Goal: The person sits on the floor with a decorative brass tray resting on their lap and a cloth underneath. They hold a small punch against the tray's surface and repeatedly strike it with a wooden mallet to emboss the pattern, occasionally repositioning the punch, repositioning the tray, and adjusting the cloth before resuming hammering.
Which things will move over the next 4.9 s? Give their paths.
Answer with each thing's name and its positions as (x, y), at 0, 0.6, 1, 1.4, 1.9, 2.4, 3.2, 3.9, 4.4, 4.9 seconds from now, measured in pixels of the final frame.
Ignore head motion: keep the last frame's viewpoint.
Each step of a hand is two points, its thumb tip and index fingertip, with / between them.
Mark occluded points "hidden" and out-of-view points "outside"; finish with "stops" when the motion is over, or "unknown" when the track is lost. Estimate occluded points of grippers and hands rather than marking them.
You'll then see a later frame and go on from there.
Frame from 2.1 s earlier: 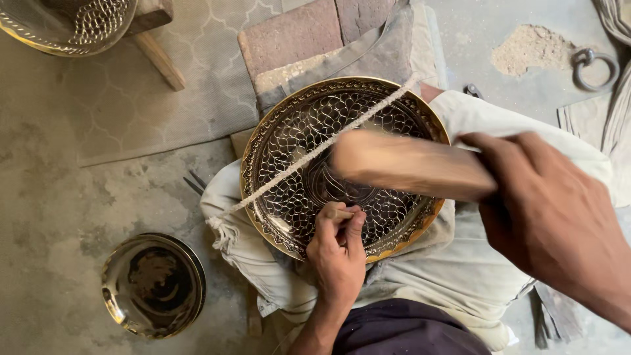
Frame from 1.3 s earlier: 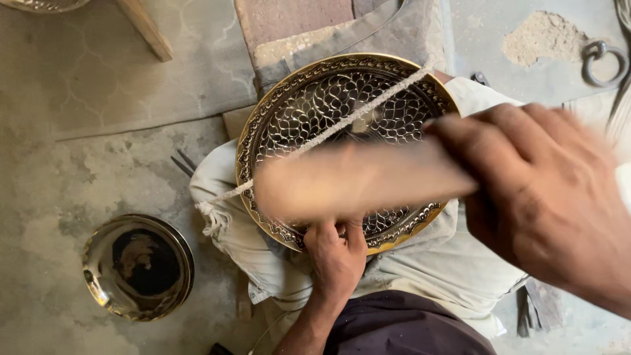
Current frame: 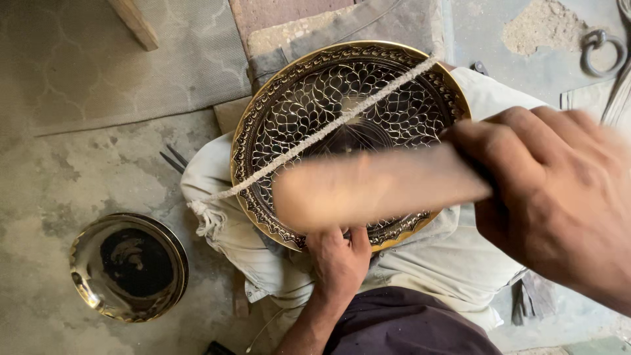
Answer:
wooden mallet stick: (399, 184) (395, 163) (409, 154) (412, 172) (405, 167) (410, 173) (405, 160) (410, 171) (406, 169) (397, 171)
right hand: (496, 173)/(457, 133) (482, 178)/(443, 134) (481, 163)/(442, 110) (476, 165)/(441, 113) (488, 170)/(457, 120) (490, 170)/(446, 129) (482, 165)/(445, 117) (466, 166)/(433, 112) (485, 167)/(438, 119) (474, 174)/(455, 121)

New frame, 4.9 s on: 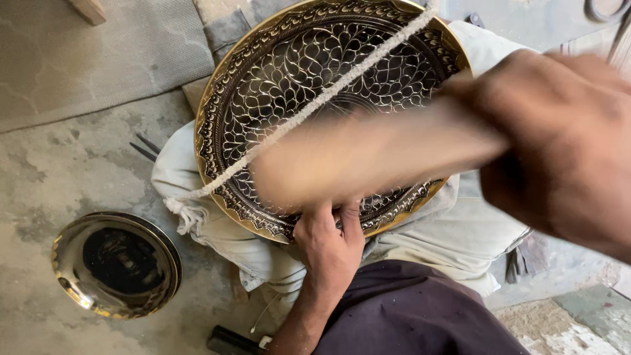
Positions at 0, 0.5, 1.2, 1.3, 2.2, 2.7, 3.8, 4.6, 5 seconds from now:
wooden mallet stick: (394, 150) (399, 110) (396, 154) (406, 159) (437, 140) (398, 144) (375, 164) (301, 185) (314, 210)
small wooden-handled punch: (339, 188) (337, 183) (343, 193) (343, 190) (332, 194) (326, 193) (307, 227) (312, 223) hidden
left hand: (358, 192)/(343, 187) (359, 190)/(345, 184) (360, 191)/(346, 189) (357, 193)/(345, 185) (348, 197)/(334, 191) (345, 196)/(330, 196) (330, 223)/(312, 218) stops
right hand: (483, 148)/(462, 88) (496, 143)/(449, 96) (484, 150)/(449, 100) (492, 161)/(449, 110) (511, 135)/(467, 94) (483, 127)/(412, 101) (472, 143)/(403, 100) (399, 161)/(325, 130) (397, 164)/(334, 134)

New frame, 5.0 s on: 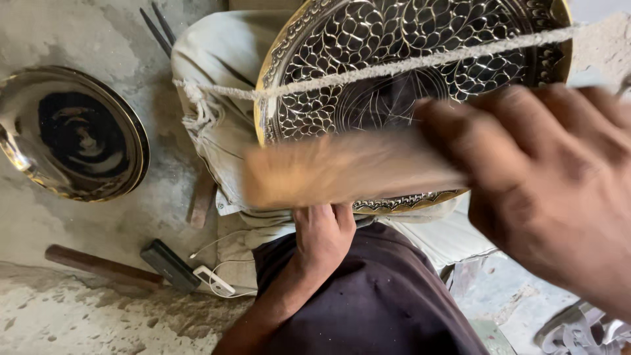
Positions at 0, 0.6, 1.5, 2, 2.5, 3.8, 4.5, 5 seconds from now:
wooden mallet stick: (375, 166) (394, 153) (371, 166) (394, 154) (368, 151) (387, 140) (385, 146) (386, 157)
small wooden-handled punch: hidden hidden hidden hidden hidden (315, 178) (315, 177) (273, 188)
left hand: (353, 184)/(336, 177) (348, 183)/(332, 180) (334, 180)/(326, 171) (341, 182)/(328, 180) (336, 186)/(327, 176) (338, 176)/(323, 175) (331, 180)/(319, 172) (334, 180)/(321, 171)
right hand: (480, 155)/(445, 98) (486, 161)/(428, 108) (478, 157)/(442, 110) (488, 162)/(437, 104) (462, 131)/(412, 84) (462, 132)/(423, 70) (468, 148)/(422, 95) (476, 162)/(445, 118)

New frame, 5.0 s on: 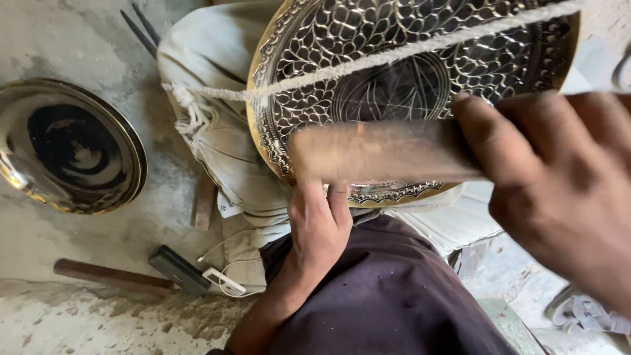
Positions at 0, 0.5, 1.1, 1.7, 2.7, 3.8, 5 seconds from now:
wooden mallet stick: (399, 151) (585, 193) (541, 224) (492, 176) (478, 170) (478, 161) (592, 193)
small wooden-handled punch: (283, 190) (231, 209) (367, 173) hidden hidden (385, 168) (402, 130)
left hand: (345, 177)/(331, 169) (252, 208)/(231, 199) (387, 179)/(381, 164) (397, 174)/(383, 161) (398, 171)/(393, 157) (401, 176)/(388, 166) (415, 149)/(416, 123)
right hand: (497, 150)/(462, 107) (530, 215)/(558, 200) (500, 226)/(521, 218) (554, 202)/(564, 166) (555, 224)/(573, 179) (550, 204)/(561, 152) (524, 226)/(553, 216)

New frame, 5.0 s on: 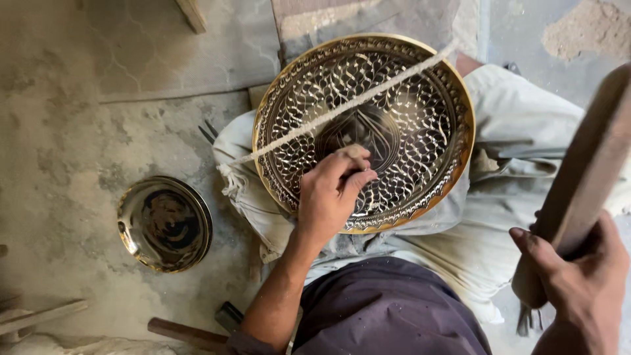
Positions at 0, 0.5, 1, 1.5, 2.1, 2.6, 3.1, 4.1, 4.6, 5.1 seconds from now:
wooden mallet stick: (577, 187) (441, 106) (435, 102) (403, 151) (412, 153) (464, 133) (463, 148) (534, 178) (446, 148) (451, 156)
small wooden-handled punch: (358, 159) (378, 155) (374, 157) (375, 162) (375, 167) (384, 162) (386, 164) (386, 166) stops
left hand: (373, 172)/(367, 152) (387, 173)/(383, 154) (382, 174)/(379, 160) (382, 173)/(378, 154) (382, 176)/(383, 152) (379, 177)/(384, 148) (376, 180)/(384, 154) (376, 182)/(384, 159) stops
right hand: (518, 231)/(553, 219) (473, 171)/(505, 139) (465, 172)/(498, 134) (471, 185)/(483, 159) (479, 182)/(489, 168) (465, 178)/(491, 152) (463, 187)/(484, 171) (473, 192)/(490, 174) (468, 198)/(491, 174) (465, 214)/(490, 195)

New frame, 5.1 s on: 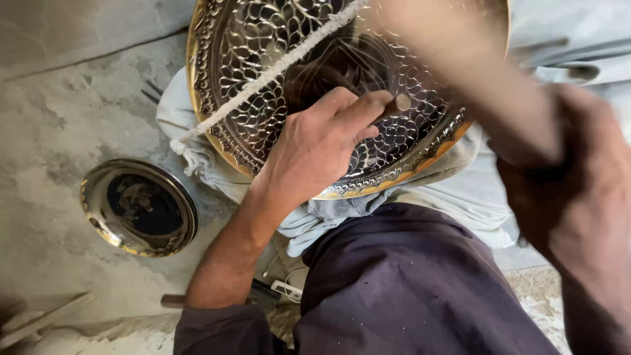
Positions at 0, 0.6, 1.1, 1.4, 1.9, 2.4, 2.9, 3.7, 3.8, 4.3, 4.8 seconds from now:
wooden mallet stick: (473, 74) (463, 114) (560, 136) (558, 185) (522, 207) (522, 207) (522, 207) hidden hidden hidden hidden
small wooden-handled punch: (393, 107) (388, 112) (190, 214) hidden hidden hidden hidden hidden hidden hidden hidden
gray cloth rag: (399, 192) (399, 192) (399, 192) (399, 192) (425, 223) (460, 231) (428, 273) (412, 266) (408, 267) (427, 301) (427, 301)
left hand: (377, 127)/(388, 99) (373, 125)/(386, 101) (208, 202)/(199, 205) (278, 230)/(274, 227) (358, 295)/(340, 281) (420, 242)/(467, 204) (489, 313)/(484, 237) (455, 297)/(470, 251) (470, 332)/(493, 290) (456, 322)/(428, 219) (490, 336)/(540, 299)
right hand: (497, 152)/(533, 122) (512, 188)/(539, 148) (523, 200)/(580, 170) (488, 187)/(500, 157) (476, 217)/(456, 205) (456, 211)/(439, 196) (426, 231)/(414, 213) (410, 216)/(408, 185) (427, 201)/(429, 167) (409, 247)/(407, 192) (479, 201)/(435, 177)

